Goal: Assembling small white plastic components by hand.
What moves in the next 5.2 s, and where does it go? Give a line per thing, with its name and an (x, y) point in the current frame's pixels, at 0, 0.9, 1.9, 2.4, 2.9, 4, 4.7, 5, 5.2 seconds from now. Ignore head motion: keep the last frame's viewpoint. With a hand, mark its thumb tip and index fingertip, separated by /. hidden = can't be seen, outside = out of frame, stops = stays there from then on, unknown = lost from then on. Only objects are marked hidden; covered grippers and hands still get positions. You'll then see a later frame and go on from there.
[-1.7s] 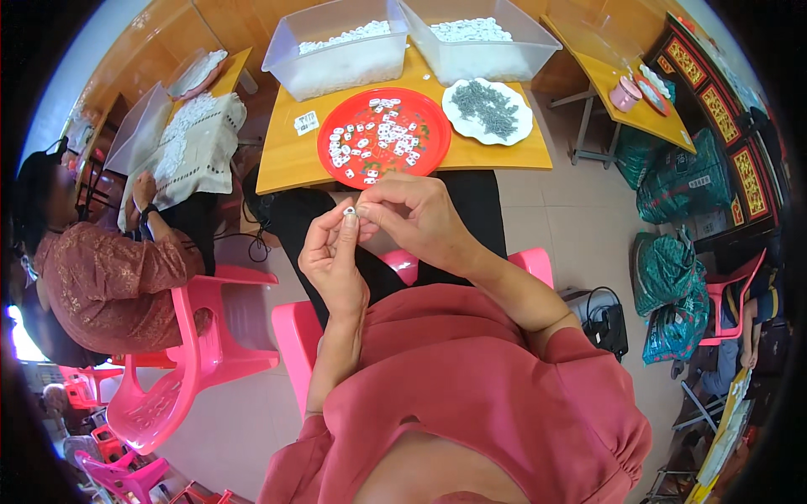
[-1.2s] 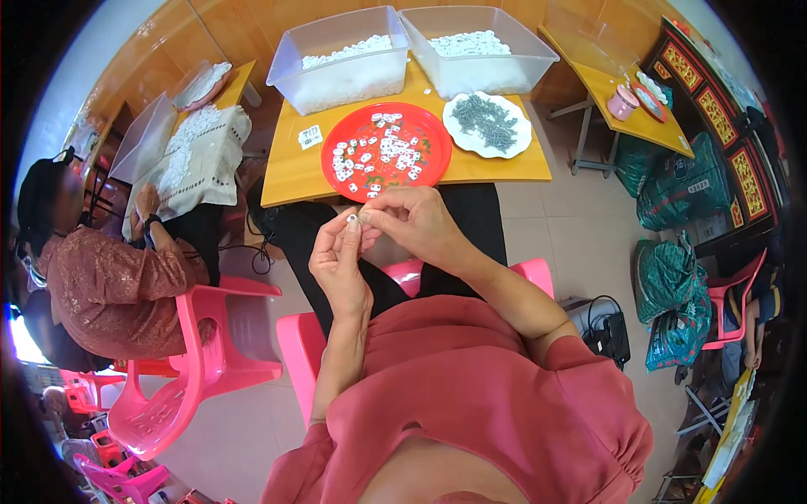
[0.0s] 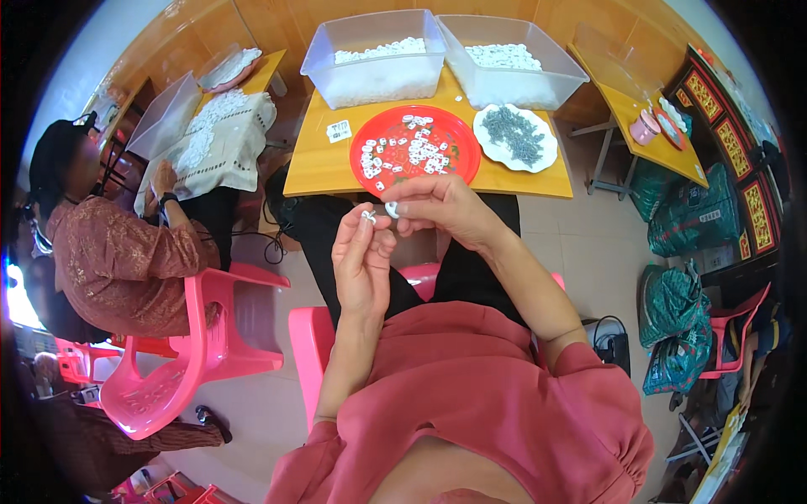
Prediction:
white plastic housing with holes: (392, 209) (398, 212) (392, 217) (397, 235) (388, 230) (387, 231) (388, 234) (385, 221) (382, 219)
small white plastic insert: (368, 217) (378, 222) (384, 223) hidden hidden hidden hidden hidden hidden
left hand: (364, 223)/(368, 206) (375, 227)/(378, 212) (390, 228)/(385, 213) (397, 240)/(400, 211) (392, 235)/(393, 213) (379, 237)/(389, 210) (379, 238)/(393, 213) (378, 224)/(390, 205) (374, 222)/(386, 201)
right hand: (406, 207)/(389, 198) (413, 207)/(399, 196) (413, 217)/(399, 206) (421, 227)/(422, 210) (409, 226)/(409, 223) (394, 245)/(401, 223) (394, 250)/(406, 231) (388, 237)/(401, 222) (388, 236)/(402, 222)

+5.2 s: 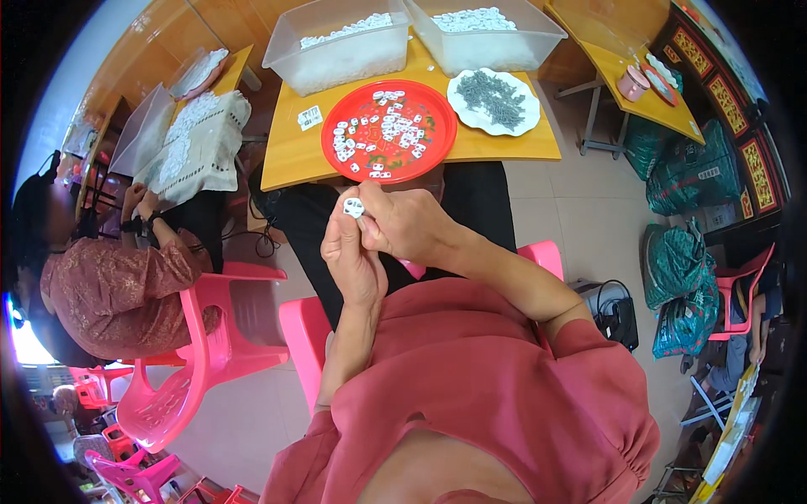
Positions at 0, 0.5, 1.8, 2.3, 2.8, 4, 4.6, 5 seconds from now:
left hand: (345, 212)/(356, 188) (353, 215)/(353, 188) (343, 219)/(349, 188) (346, 225)/(367, 199) (344, 220)/(364, 196) (340, 214)/(336, 186) (315, 211)/(324, 192) (313, 210)/(322, 194)
right hand: (361, 224)/(374, 207) (371, 205)/(371, 227) (371, 221)/(374, 214) (367, 236)/(373, 211) (361, 236)/(371, 211) (369, 209)/(373, 234) (454, 72)/(460, 87) (408, 113)/(403, 110)

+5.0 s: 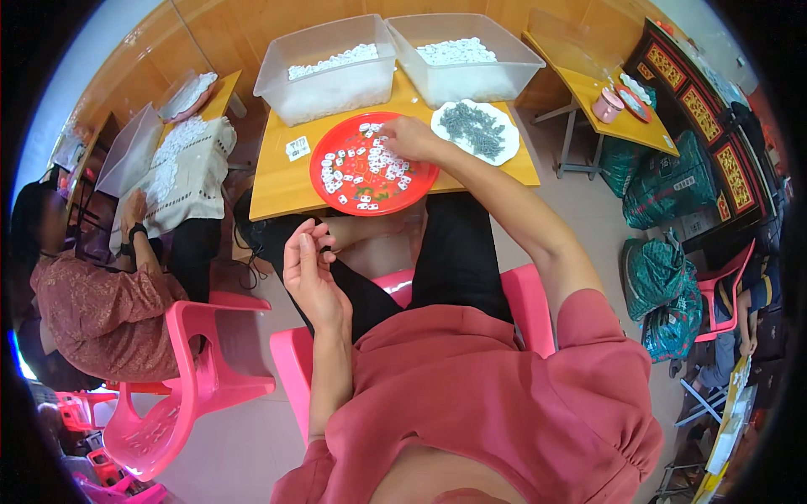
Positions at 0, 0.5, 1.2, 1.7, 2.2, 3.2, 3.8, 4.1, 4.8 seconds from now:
left hand: (302, 238)/(311, 223) (305, 237)/(312, 222) (605, 352)/(595, 268) (594, 410)/(585, 396) (432, 287)/(427, 286) (374, 198)/(378, 182) (348, 194)/(345, 182) (328, 213)/(327, 205) (339, 232)/(339, 226)
right hand: (391, 145)/(386, 142) (347, 168)/(338, 161) (447, 109)/(446, 106) (482, 135)/(486, 124) (465, 134)/(475, 127) (485, 105)/(479, 115) (475, 118)/(472, 120) (477, 112)/(472, 113) (387, 170)/(381, 171)

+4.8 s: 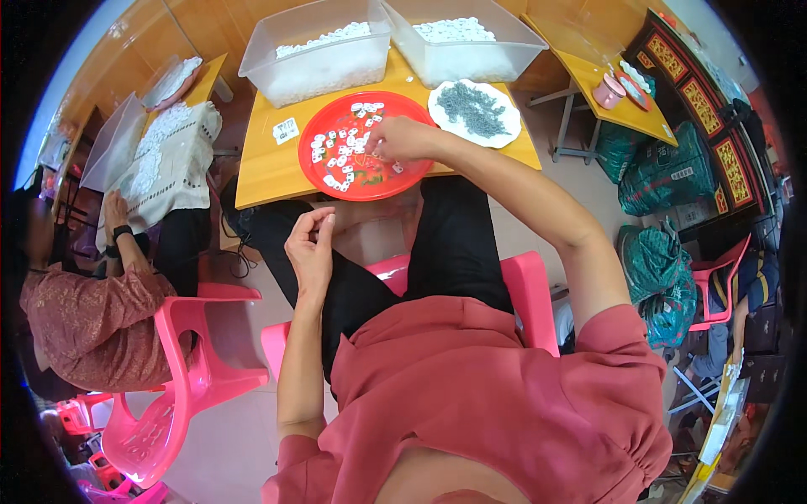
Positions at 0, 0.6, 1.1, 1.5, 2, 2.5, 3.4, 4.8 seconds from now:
left hand: (332, 218)/(332, 213) (337, 219)/(336, 214) (336, 219)/(336, 213) (336, 218)/(335, 213) (338, 218)/(338, 213) (338, 218)/(338, 212) (328, 183)/(326, 173) (346, 184)/(342, 174)
right hand: (383, 152)/(375, 153) (392, 155)/(396, 151) (388, 158)/(391, 155) (375, 162)/(380, 160) (373, 155)/(378, 156) (359, 163)/(368, 163) (356, 171)/(371, 165) (361, 169)/(363, 183)

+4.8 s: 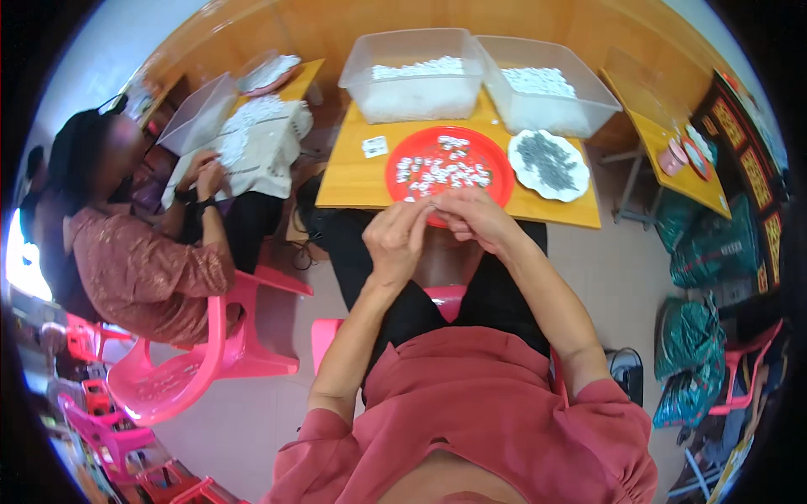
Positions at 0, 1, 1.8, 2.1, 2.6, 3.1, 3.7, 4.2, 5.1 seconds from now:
left hand: (426, 209)/(425, 200) (424, 212)/(421, 206) (430, 217)/(428, 214) (423, 211)/(426, 209) (428, 212)/(427, 210) (422, 209)/(427, 207) (421, 216)/(417, 214) (417, 210)/(426, 209) (438, 224)/(435, 217)
right hand: (442, 199)/(441, 212) (445, 208)/(441, 203) (444, 216)/(444, 213) (440, 213)/(443, 208) (440, 212)/(443, 204) (440, 210)/(433, 206) (436, 215)/(432, 221) (438, 213)/(435, 204) (444, 209)/(440, 211)

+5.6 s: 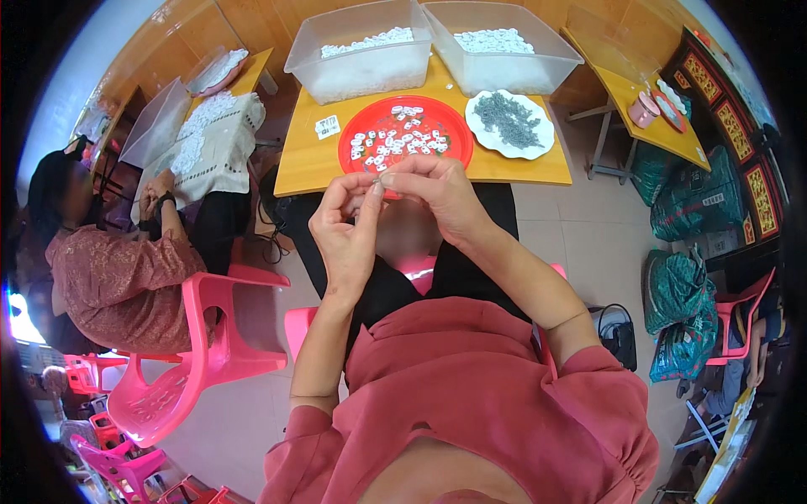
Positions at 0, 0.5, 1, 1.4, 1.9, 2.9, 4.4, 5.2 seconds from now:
left hand: (383, 189)/(378, 180) (379, 188)/(375, 178) (373, 184)/(373, 177) (369, 182)/(372, 180) (371, 184)/(371, 183) (411, 167)/(402, 161) (373, 104)/(377, 114) (378, 143)/(379, 138)
right hand: (394, 179)/(387, 179) (395, 173)/(392, 186) (391, 174)/(385, 182) (386, 184)/(384, 181) (384, 179)/(381, 185) (427, 128)/(436, 155) (447, 113)/(441, 111) (464, 106)/(452, 94)

